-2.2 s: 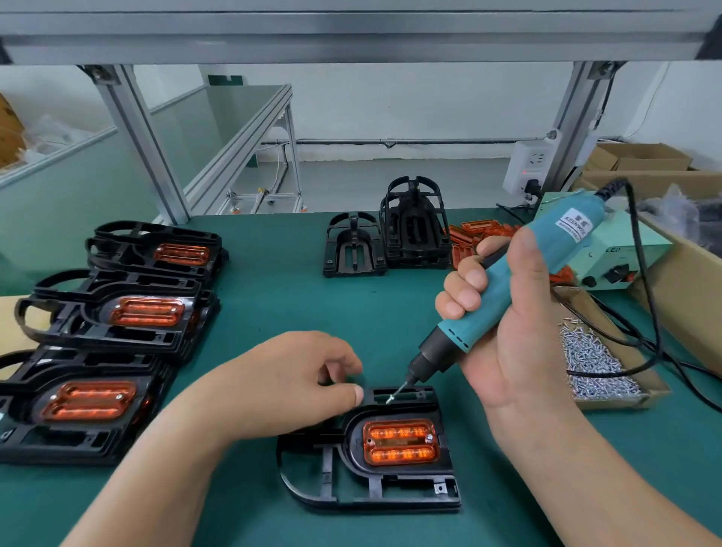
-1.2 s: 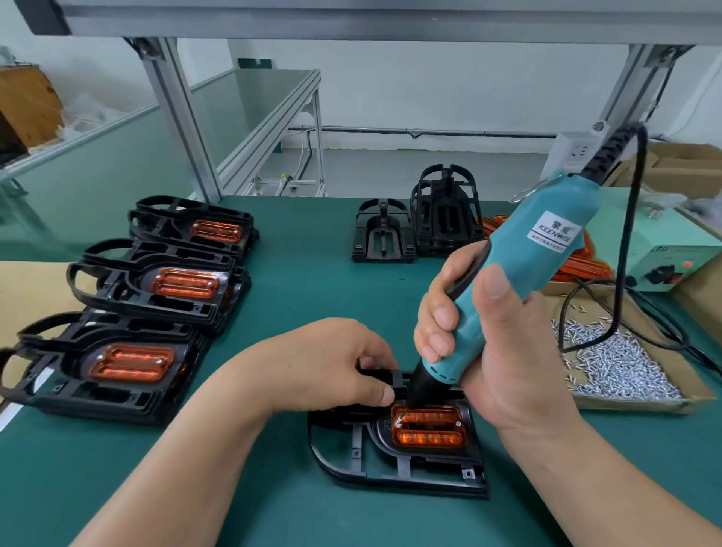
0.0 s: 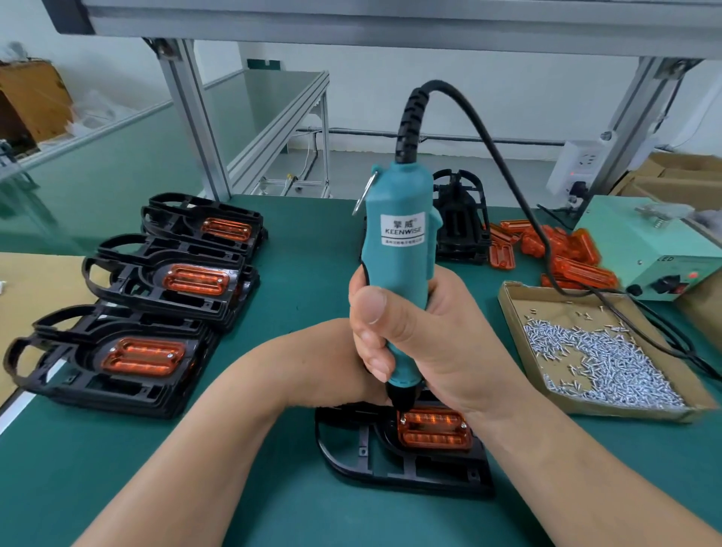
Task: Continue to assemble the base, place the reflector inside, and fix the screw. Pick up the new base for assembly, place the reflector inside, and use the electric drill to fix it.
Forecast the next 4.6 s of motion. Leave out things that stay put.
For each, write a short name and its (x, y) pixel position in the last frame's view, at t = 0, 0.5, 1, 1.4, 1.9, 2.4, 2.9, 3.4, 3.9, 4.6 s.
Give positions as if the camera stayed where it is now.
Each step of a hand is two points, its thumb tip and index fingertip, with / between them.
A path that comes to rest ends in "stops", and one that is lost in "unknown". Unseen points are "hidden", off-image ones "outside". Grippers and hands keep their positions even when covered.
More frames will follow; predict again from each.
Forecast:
teal electric screwdriver: (400, 276) (441, 260) (495, 239) (584, 265) (583, 271) (581, 273) (567, 274) (555, 279) (558, 278) (574, 274)
black plastic base with orange reflector: (406, 435) (405, 436) (404, 433) (405, 432) (408, 434) (368, 423) (150, 361) (110, 362) (121, 359) (125, 355)
left hand: (384, 384)/(361, 383) (382, 389)/(379, 357) (401, 391)/(388, 390) (422, 403)/(423, 349) (429, 502)/(443, 363) (390, 478)/(416, 341) (141, 433)/(189, 291) (81, 406)/(152, 304) (80, 405)/(154, 326) (99, 413)/(147, 316)

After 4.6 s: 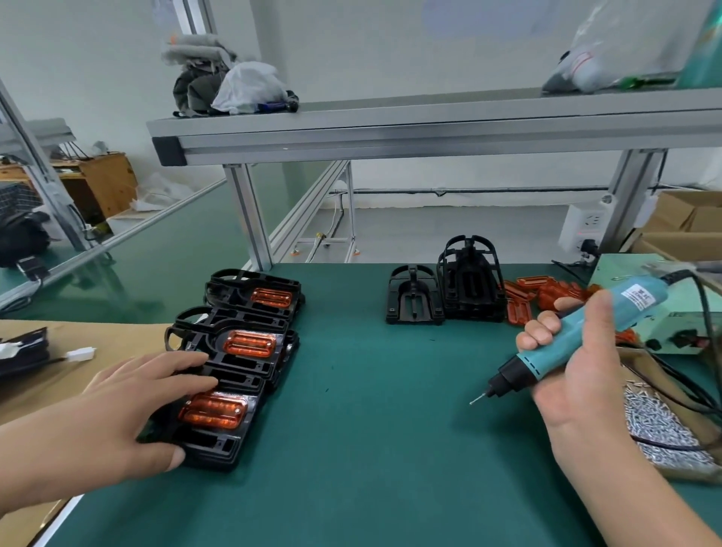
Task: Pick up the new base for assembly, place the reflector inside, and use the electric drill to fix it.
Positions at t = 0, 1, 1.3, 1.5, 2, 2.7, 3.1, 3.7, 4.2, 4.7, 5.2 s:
teal electric screwdriver: (575, 336) (572, 338) (586, 335) (599, 332) (641, 331) (681, 343) (674, 349) (671, 346) (670, 345) (668, 343) (627, 332)
black plastic base with orange reflector: (194, 413) (222, 413) stops
black plastic base frame: (414, 294) (413, 293) (408, 313) (412, 349) (448, 427) (444, 458) stops
orange reflector: hidden hidden hidden hidden hidden hidden hidden hidden (562, 327) (533, 318) (462, 403)
left hand: (176, 464)/(215, 379) (407, 305)/(406, 296) (403, 319)/(398, 335) (417, 358)/(405, 376) (414, 448)/(439, 427) (531, 384)/(508, 375) (573, 323)/(562, 320) (569, 326)/(560, 325) (534, 321)/(533, 317) (504, 315)/(507, 318) (435, 389)/(449, 392)
right hand: (601, 288)/(558, 307) (592, 292)/(559, 309) (610, 289)/(573, 304) (629, 287)/(590, 302) (678, 288)/(635, 303) (721, 301)/(684, 313) (703, 310)/(676, 318) (697, 310)/(672, 319) (689, 304)/(668, 317) (683, 303)/(663, 316) (629, 293)/(612, 308)

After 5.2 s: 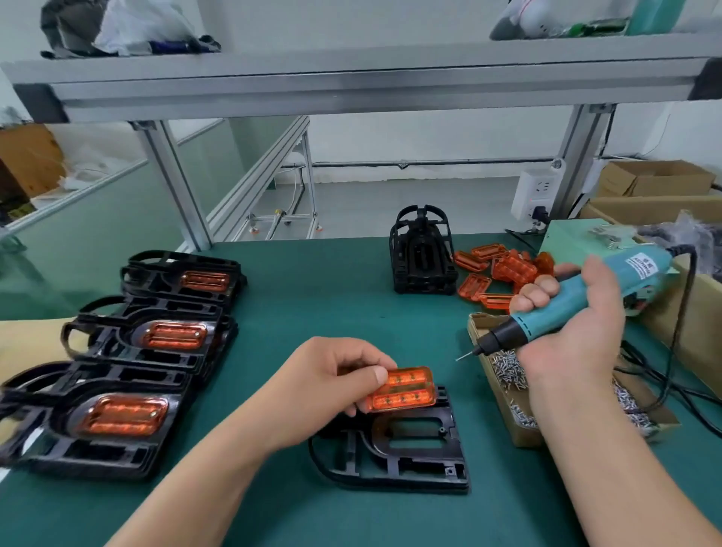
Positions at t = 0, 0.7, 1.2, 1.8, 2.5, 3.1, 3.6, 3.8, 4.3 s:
teal electric screwdriver: (573, 299) (538, 301) (542, 301) (554, 298) (698, 298) (694, 298) (682, 300) (678, 298) (617, 287)
orange reflector: (399, 389) (402, 410) (417, 428) (414, 433) (415, 444) stops
left hand: (378, 372)/(393, 374) (384, 393)/(396, 392) (406, 399)/(412, 409) (421, 431)/(435, 420) (490, 375)/(493, 361) (497, 354)/(511, 358) (534, 357)/(532, 361) (524, 337)/(531, 345) (419, 347)/(419, 342)
right hand: (576, 258)/(559, 275) (538, 260)/(519, 279) (544, 260)/(527, 278) (556, 258)/(539, 275) (714, 253)/(680, 267) outside/(681, 269) (704, 255)/(671, 270) (702, 254)/(669, 268) (637, 245)/(607, 259)

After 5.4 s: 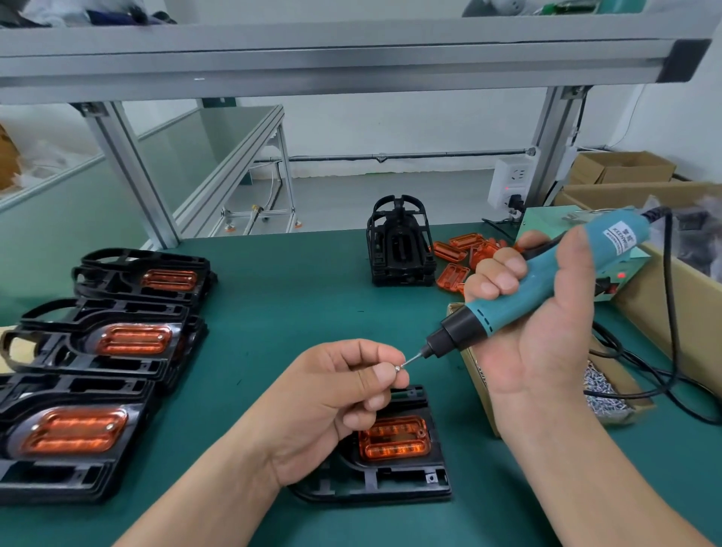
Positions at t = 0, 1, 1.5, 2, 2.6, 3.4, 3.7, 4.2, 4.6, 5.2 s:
teal electric screwdriver: (537, 282) (516, 286) (513, 287) (481, 293) (459, 293) (442, 304) (440, 306) (452, 327) (470, 320) (514, 294)
small silver screw: (398, 368) (401, 379) (421, 396) (423, 431) hidden hidden hidden hidden hidden (423, 444)
left hand: (396, 379)/(403, 368) (397, 382)/(402, 367) (376, 365)/(379, 362) (406, 412)/(374, 366) (402, 415)/(366, 388) (403, 414)/(378, 373) (403, 414)/(376, 378) (399, 414)/(368, 391) (400, 414)/(373, 392) (341, 353)/(363, 335)
right hand: (562, 230)/(524, 246) (533, 231)/(495, 254) (514, 234)/(490, 256) (463, 254)/(447, 276) (417, 297)/(409, 312) (391, 314)/(395, 333) (387, 324)/(409, 344) (385, 354)/(383, 343) (401, 355)/(394, 337) (513, 252)/(495, 266)

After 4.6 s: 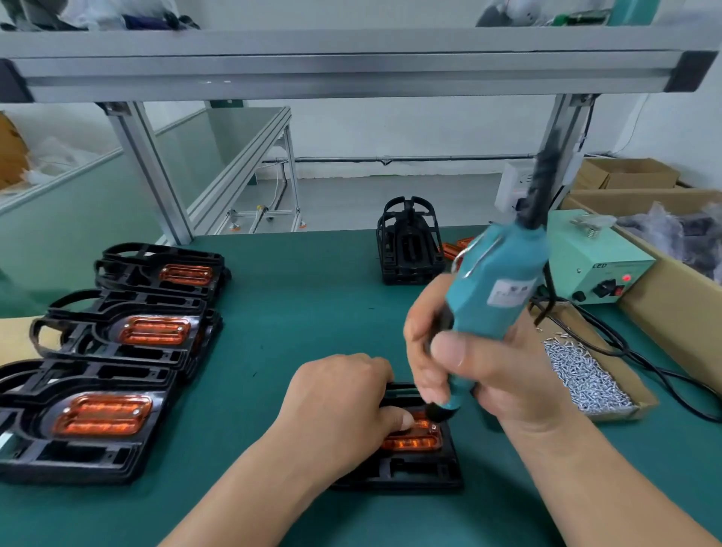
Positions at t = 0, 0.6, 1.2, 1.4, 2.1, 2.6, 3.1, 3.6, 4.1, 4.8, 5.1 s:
teal electric screwdriver: (487, 312) (525, 291) (535, 290) (544, 287) (551, 287) (546, 287) (545, 287) (541, 283) (528, 286) (514, 292) (480, 303)
small silver screw: hidden hidden hidden hidden (411, 369) (415, 370) (416, 370) (407, 364) (407, 366) (398, 380) (390, 415)
left hand: (413, 406)/(385, 385) (356, 347)/(376, 330) (396, 337)/(395, 357) (403, 354)/(411, 358) (408, 379)/(417, 368) (411, 381)/(419, 371) (412, 381)/(418, 371) (409, 373)/(406, 359) (411, 370)/(411, 360) (374, 346)/(371, 352) (385, 399)/(370, 375)
right hand: (422, 344)/(414, 328) (525, 252)/(506, 265) (541, 245)/(522, 258) (554, 241)/(532, 255) (564, 239)/(540, 253) (558, 239)/(532, 253) (555, 239)/(531, 254) (554, 234)/(526, 251) (536, 237)/(514, 256) (524, 241)/(498, 262) (460, 257)/(445, 280)

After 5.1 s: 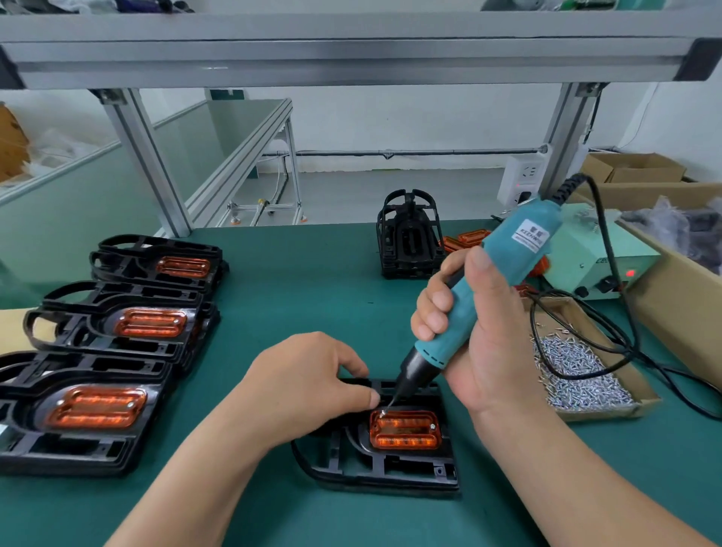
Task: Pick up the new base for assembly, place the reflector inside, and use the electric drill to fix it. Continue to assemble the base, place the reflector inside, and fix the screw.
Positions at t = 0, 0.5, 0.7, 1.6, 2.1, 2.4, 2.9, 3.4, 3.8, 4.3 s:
teal electric screwdriver: (479, 297) (461, 298) (450, 297) (375, 296) (387, 299) (399, 310) (421, 277) (534, 280) (529, 279) (520, 287)
black plastic base frame: (378, 438) (379, 443) (379, 443) (375, 444) (377, 444) (379, 445) (382, 444) (388, 444) (303, 406) (38, 385)
orange reflector: (405, 430) (406, 435) (405, 435) (401, 436) (403, 435) (405, 437) (408, 437) (412, 436) (331, 399) (71, 377)
small silver screw: (433, 427) (433, 427) (433, 427) hidden hidden hidden hidden (441, 434) (363, 397) (110, 376)
small silver screw: (387, 411) (378, 427) (377, 430) hidden hidden hidden (379, 437) (383, 435) (303, 399) (36, 378)
left hand: (382, 394)/(368, 369) (375, 385)/(371, 382) (379, 386)/(371, 388) (339, 370)/(335, 382) (341, 372)/(335, 383) (352, 370)/(336, 384) (376, 383)/(353, 391) (386, 393)/(365, 388) (309, 350)/(300, 352) (64, 324)/(76, 306)
right hand: (460, 249)/(445, 273) (432, 277)/(416, 290) (412, 291)/(397, 301) (322, 304)/(354, 343) (332, 309)/(342, 327) (345, 314)/(342, 329) (371, 278)/(357, 290) (541, 238)/(519, 255) (537, 237)/(515, 256) (529, 241)/(506, 257)

